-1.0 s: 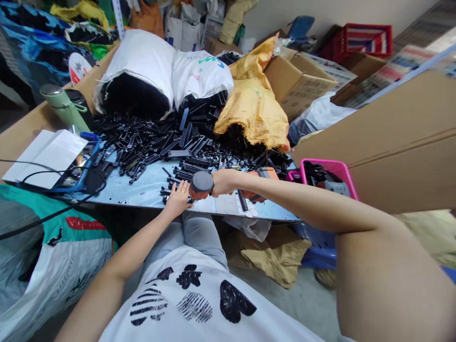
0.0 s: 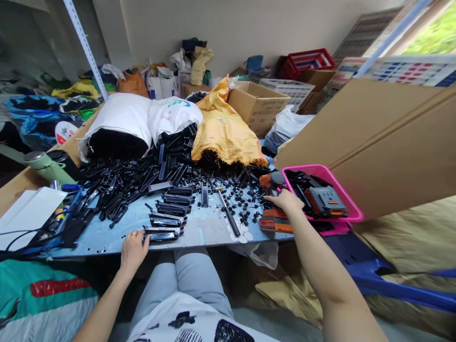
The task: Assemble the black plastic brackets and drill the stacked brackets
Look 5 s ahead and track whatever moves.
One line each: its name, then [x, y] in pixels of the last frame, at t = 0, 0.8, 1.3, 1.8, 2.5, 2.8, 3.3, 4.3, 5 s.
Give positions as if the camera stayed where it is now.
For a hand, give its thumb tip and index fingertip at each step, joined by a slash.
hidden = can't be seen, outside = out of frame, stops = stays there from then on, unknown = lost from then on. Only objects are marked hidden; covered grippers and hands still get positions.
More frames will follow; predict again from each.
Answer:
bunch of assembled black brackets: [170, 214] [171, 219] [162, 247] outside hidden hidden hidden hidden hidden
left hand: [151, 235]/[148, 231] [155, 243]/[161, 247] [138, 258]/[137, 251] outside outside outside outside outside outside

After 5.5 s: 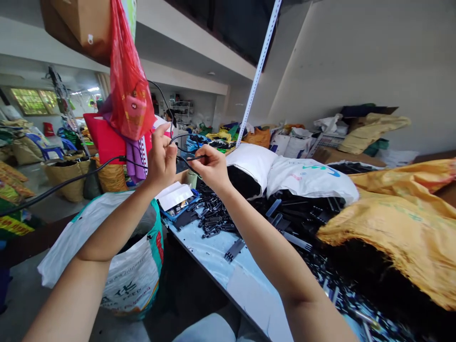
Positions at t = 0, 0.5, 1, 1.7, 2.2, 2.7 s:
black cable with yellow tag: [178, 157] [173, 153] [171, 168] [133, 203] stops
left hand: [174, 147]/[170, 125] [175, 159]/[167, 150] [170, 164]/[166, 165] [171, 312]/[188, 290] unknown
right hand: [186, 159]/[197, 162] [216, 126]/[228, 133] [219, 166]/[216, 151] [226, 190]/[225, 185] [225, 309]/[203, 289] [238, 220]/[210, 215]

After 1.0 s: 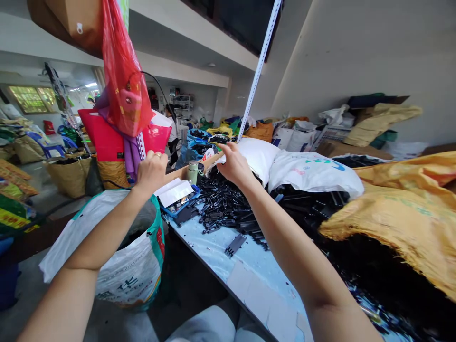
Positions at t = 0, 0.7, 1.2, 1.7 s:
black cable with yellow tag: [170, 163] [129, 200] stops
left hand: [168, 160]/[164, 161] [169, 309]/[186, 288] unknown
right hand: [219, 161]/[215, 146] [225, 185]/[224, 180] [220, 313]/[194, 294] [234, 219]/[204, 214]

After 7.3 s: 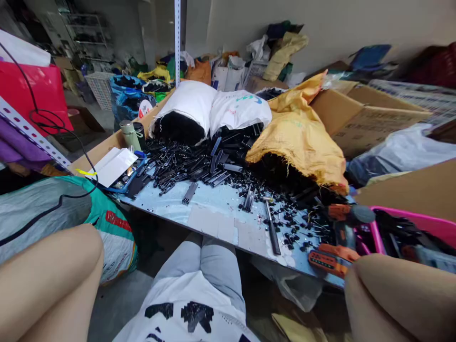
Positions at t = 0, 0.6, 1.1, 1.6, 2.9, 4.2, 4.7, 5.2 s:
wide black slotted bracket piece: hidden hidden hidden [215, 171] [221, 210] [224, 217] [219, 228] [215, 223]
short black bracket arm: hidden hidden hidden [185, 167] [203, 204] [216, 211] [213, 216] hidden

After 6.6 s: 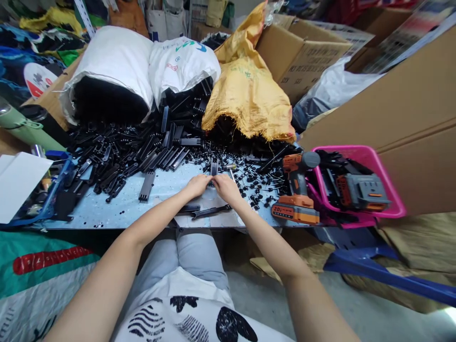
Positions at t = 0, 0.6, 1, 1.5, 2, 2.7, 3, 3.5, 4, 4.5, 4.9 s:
wide black slotted bracket piece: [188, 208] [183, 209] [183, 209] [184, 209] [191, 208] [213, 254] [186, 178] [180, 171] stops
thin black bracket strut: [212, 211] [212, 211] [212, 211] [212, 211] [199, 215] [218, 258] [189, 183] [181, 176] stops
wide black slotted bracket piece: [190, 142] [190, 142] [190, 142] [190, 142] [190, 142] [190, 142] [188, 142] [186, 152] [190, 205] [195, 205] [190, 206]
short black bracket arm: hidden hidden hidden hidden hidden hidden hidden [104, 184] [151, 188] [177, 201] [176, 197]
left hand: [206, 184]/[209, 181] [164, 201]/[163, 202] [166, 205]/[165, 206] [168, 207]/[164, 204] [185, 223]/[188, 210] [189, 255]/[209, 229] [200, 185]/[191, 172] [114, 171]/[109, 170] [161, 189]/[152, 180] [179, 203]/[182, 192] [177, 201]/[177, 189]
right hand: [212, 183]/[211, 181] [206, 170]/[208, 169] [205, 178]/[202, 174] [203, 205]/[199, 207] [202, 216]/[200, 206] [217, 219]/[198, 205] [189, 149]/[186, 143] [190, 158]/[191, 152] [187, 195]/[194, 184] [184, 199]/[179, 187] [185, 196]/[180, 185]

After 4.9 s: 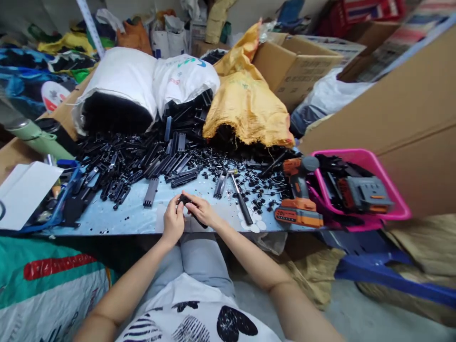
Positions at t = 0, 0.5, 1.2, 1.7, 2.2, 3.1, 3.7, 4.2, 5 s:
wide black slotted bracket piece: [195, 212] [194, 210] [183, 213] [183, 216] [187, 214] stops
short black bracket arm: [182, 202] [185, 224] hidden hidden hidden [179, 223] [178, 223] [180, 225] [182, 226]
thin black bracket strut: hidden hidden [208, 221] [207, 221] [218, 222] [218, 222] [218, 222] [218, 222] [206, 225]
left hand: [182, 206]/[182, 195] [185, 210]/[195, 206] [200, 221]/[199, 210] [200, 224]/[197, 212] [207, 224]/[204, 213] [180, 195]/[181, 194] [174, 209]/[175, 210] [177, 215]/[177, 206] [183, 220]/[181, 211]
right hand: [189, 202]/[185, 191] [267, 159]/[264, 162] [208, 225]/[211, 220] [211, 219]/[209, 217] [232, 201]/[241, 203] [237, 178]/[238, 176] [241, 178]/[241, 175] [209, 213]/[206, 214] [205, 222]/[200, 215]

